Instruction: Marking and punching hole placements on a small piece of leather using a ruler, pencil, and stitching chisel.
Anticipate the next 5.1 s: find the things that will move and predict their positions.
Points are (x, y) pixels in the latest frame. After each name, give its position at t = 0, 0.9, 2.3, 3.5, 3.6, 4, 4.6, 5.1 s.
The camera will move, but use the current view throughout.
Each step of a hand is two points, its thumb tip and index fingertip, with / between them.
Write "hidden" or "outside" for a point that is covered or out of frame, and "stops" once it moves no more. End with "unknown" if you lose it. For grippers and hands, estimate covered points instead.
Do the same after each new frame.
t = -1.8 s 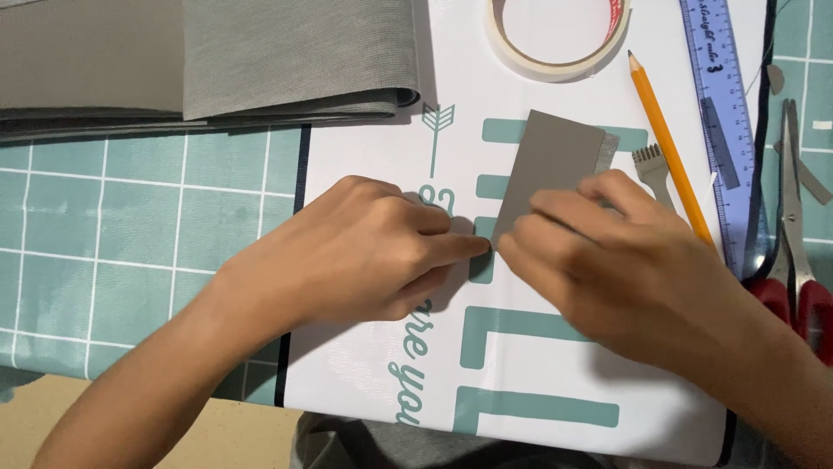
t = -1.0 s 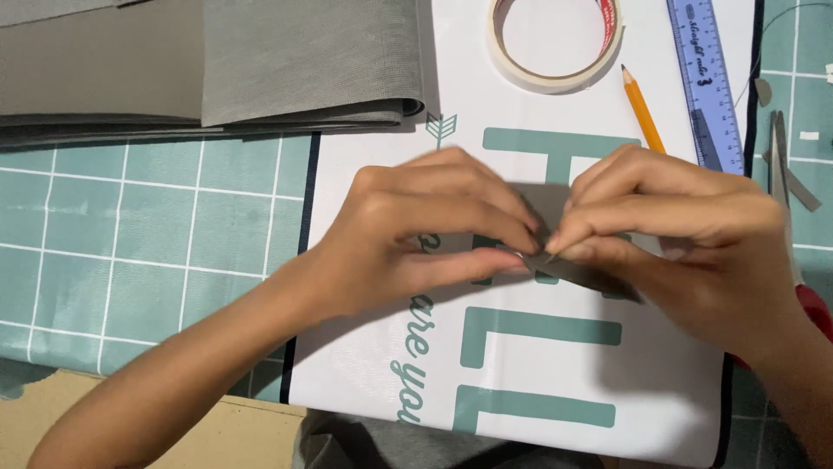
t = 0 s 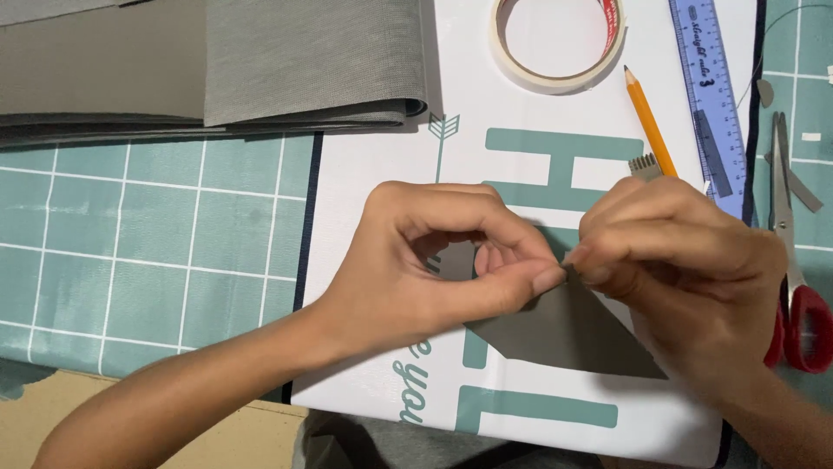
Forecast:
small gray leather piece: (566, 323) (556, 318) (567, 322) (528, 206) (531, 205) (522, 208) stops
thin sewing needle: hidden (562, 278) (567, 289) (548, 265) (547, 263) (583, 257) hidden hidden
left hand: (556, 277)/(553, 277) (551, 277)/(548, 277) (551, 287)/(558, 279) (491, 274)/(468, 265) (489, 278)/(493, 270) (519, 318)/(532, 267) stops
right hand: (582, 262)/(580, 259) (590, 231)/(577, 257) (587, 248)/(577, 265) (590, 256)/(569, 247) (584, 252)/(565, 260) (628, 244)/(595, 257) (627, 263)/(590, 256) (623, 273)/(594, 267)

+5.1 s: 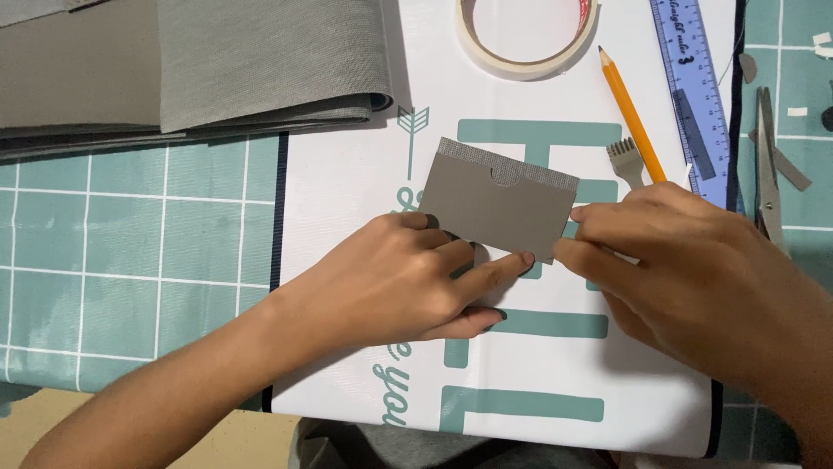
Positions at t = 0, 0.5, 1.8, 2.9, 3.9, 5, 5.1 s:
small gray leather piece: (500, 199) (499, 199) (534, 326) (503, 337) stops
thin sewing needle: hidden hidden hidden (554, 250) (546, 273) (539, 284) (542, 293)
left hand: (496, 314)/(513, 258) (497, 313)/(513, 258) (541, 304)/(557, 293) (528, 269)/(540, 281) (524, 288)/(533, 278) (526, 278)/(527, 282) (526, 286)/(531, 284)
right hand: (607, 262)/(576, 258) (608, 265)/(569, 266) (606, 270)/(573, 273) (562, 262)/(558, 229) (562, 237)/(563, 251) (551, 245)/(545, 250) (552, 245)/(550, 260)

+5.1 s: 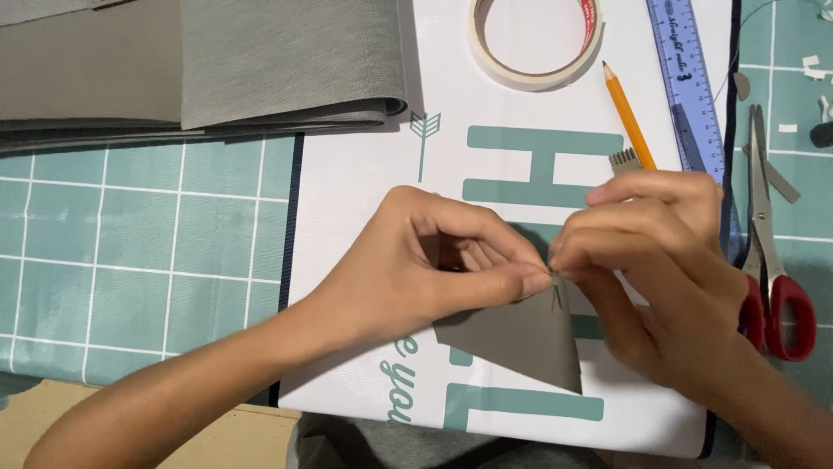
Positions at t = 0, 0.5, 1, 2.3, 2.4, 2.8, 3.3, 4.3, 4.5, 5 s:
small gray leather piece: (521, 332) (523, 336) (522, 336) (535, 250) (535, 238) (519, 184) (516, 205) (522, 222) (520, 231) (520, 235)
thin sewing needle: (557, 293) (556, 292) (551, 281) (601, 154) (607, 154) (606, 153) (629, 141) (682, 124) hidden hidden
left hand: (545, 284)/(548, 284) (544, 282)/(553, 278) (540, 276)/(550, 272) (511, 217)/(524, 172) (512, 211)/(522, 173) (507, 265)/(515, 266) (499, 242)/(524, 235) (500, 257)/(509, 214) (507, 264)/(492, 220) (502, 267)/(516, 192)
right hand: (567, 248)/(564, 263) (578, 251)/(563, 259) (564, 284)/(578, 233) (632, 167)/(624, 159) (637, 174)/(631, 131) (626, 166)/(627, 159) (648, 151)/(652, 150) (706, 128)/(709, 126) (718, 125)/(719, 131) (716, 135)/(713, 122)

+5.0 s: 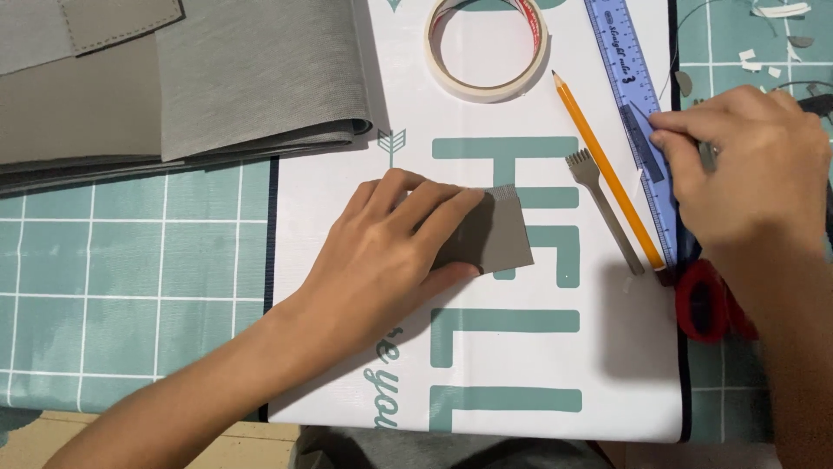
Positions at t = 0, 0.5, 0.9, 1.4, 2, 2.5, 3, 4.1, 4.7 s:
small gray leather piece: (482, 234) (475, 238) (460, 241) (475, 236) (472, 252) (473, 259) (460, 271) (460, 266) (465, 265)
yellow pencil: (612, 176) (612, 176) (610, 176) (605, 130) (673, 121) (778, 245) (730, 235) (581, 302) (649, 157)
left hand: (470, 266)/(473, 195) (463, 250)/(466, 191) (481, 363)/(453, 372) (477, 297)/(474, 257) (437, 303)/(448, 294) (433, 319)/(436, 314) (414, 337)/(406, 324) (426, 332)/(411, 281) (467, 358)/(457, 312)
right hand: (663, 129)/(659, 118) (654, 137)/(664, 119) (596, 187)/(627, 169) (623, 177)/(636, 169) (658, 196)/(687, 167) (686, 285)/(752, 246) (659, 258)/(709, 241) (545, 290)/(550, 246) (587, 213)/(590, 202)

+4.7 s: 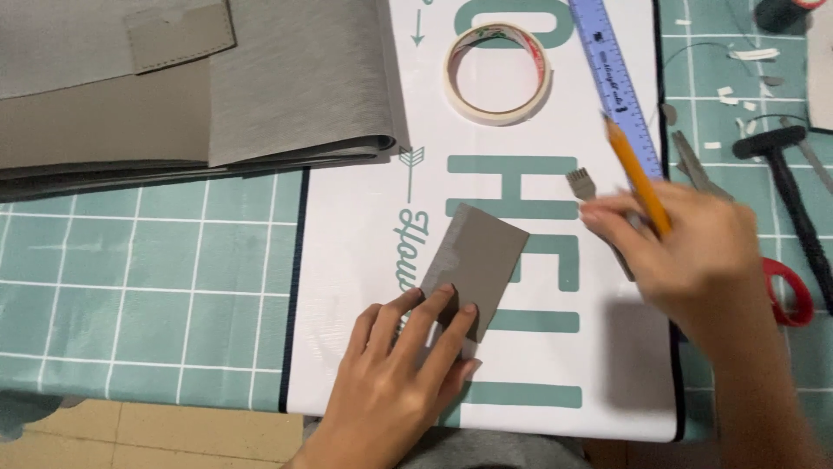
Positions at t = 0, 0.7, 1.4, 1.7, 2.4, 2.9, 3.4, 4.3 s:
small gray leather piece: (475, 267) (476, 270) (482, 277) (479, 280) (492, 292) (484, 294) stops
yellow pencil: (638, 176) (708, 121) (594, 192) (740, 138) (675, 158) (551, 156) (566, 163) (538, 216)
metal stitching chisel: (592, 202) (592, 202) (598, 180) (622, 195) (581, 177) (536, 179) (545, 176) (539, 180)
left hand: (476, 353)/(467, 310) (467, 349)/(464, 313) (498, 357)/(487, 293) (507, 355)/(486, 293) (541, 364)/(526, 290) (531, 360)/(505, 308) (530, 356)/(504, 308) (523, 347)/(504, 309)
right hand: (584, 223)/(586, 214) (673, 143)/(677, 139) (605, 213)/(623, 212) (624, 184)/(620, 168) (579, 188)/(555, 201) (527, 198)/(522, 201) (545, 199)/(543, 188) (524, 231)/(539, 210)

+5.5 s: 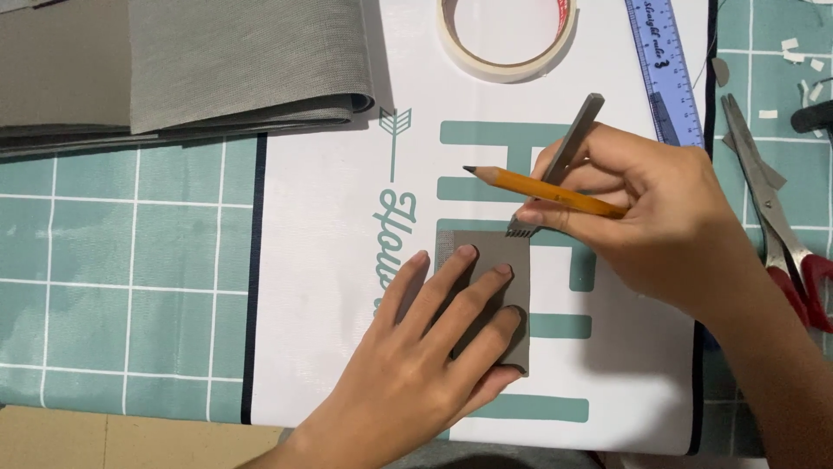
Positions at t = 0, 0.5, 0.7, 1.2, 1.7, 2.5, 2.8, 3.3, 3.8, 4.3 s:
yellow pencil: (547, 191) (545, 194) (549, 200) (547, 210) (538, 226) (526, 277) (524, 282) (646, 154) (681, 142) (556, 333)
metal stitching chisel: (556, 164) (557, 167) (562, 171) (567, 179) (570, 180) (552, 212) (552, 215) (675, 133) (641, 179) (643, 179)
left hand: (527, 365)/(507, 318) (525, 366)/(508, 318) (527, 366)/(507, 318) (529, 366)/(507, 316) (525, 361)/(507, 316) (529, 367)/(522, 295) (529, 369)/(523, 298) (528, 369)/(521, 299) (522, 318)/(515, 263) (509, 317)/(479, 197)
right hand: (521, 221)/(541, 190) (520, 223)/(540, 194) (527, 226)/(540, 190) (525, 228)/(545, 219) (595, 219)/(547, 212) (563, 208)/(551, 240) (570, 235)/(530, 245) (609, 193)/(626, 148) (650, 188)/(665, 172) (607, 326)/(518, 308)

